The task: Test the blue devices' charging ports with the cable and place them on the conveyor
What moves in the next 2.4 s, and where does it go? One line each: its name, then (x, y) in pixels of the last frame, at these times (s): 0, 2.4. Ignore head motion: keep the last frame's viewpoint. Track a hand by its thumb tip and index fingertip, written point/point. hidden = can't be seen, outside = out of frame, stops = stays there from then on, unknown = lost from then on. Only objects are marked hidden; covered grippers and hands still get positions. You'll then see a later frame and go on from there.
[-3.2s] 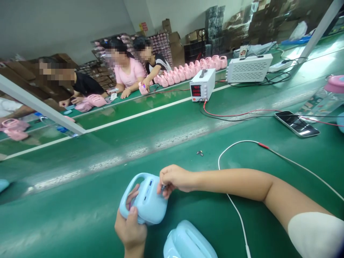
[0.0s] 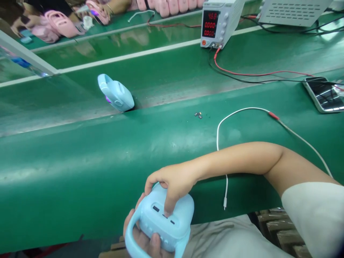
light blue device with handle: (161, 221) (131, 123)
left hand: (159, 233)/(150, 231) (137, 120)/(110, 96)
right hand: (165, 221)/(148, 199) (149, 158)/(151, 159)

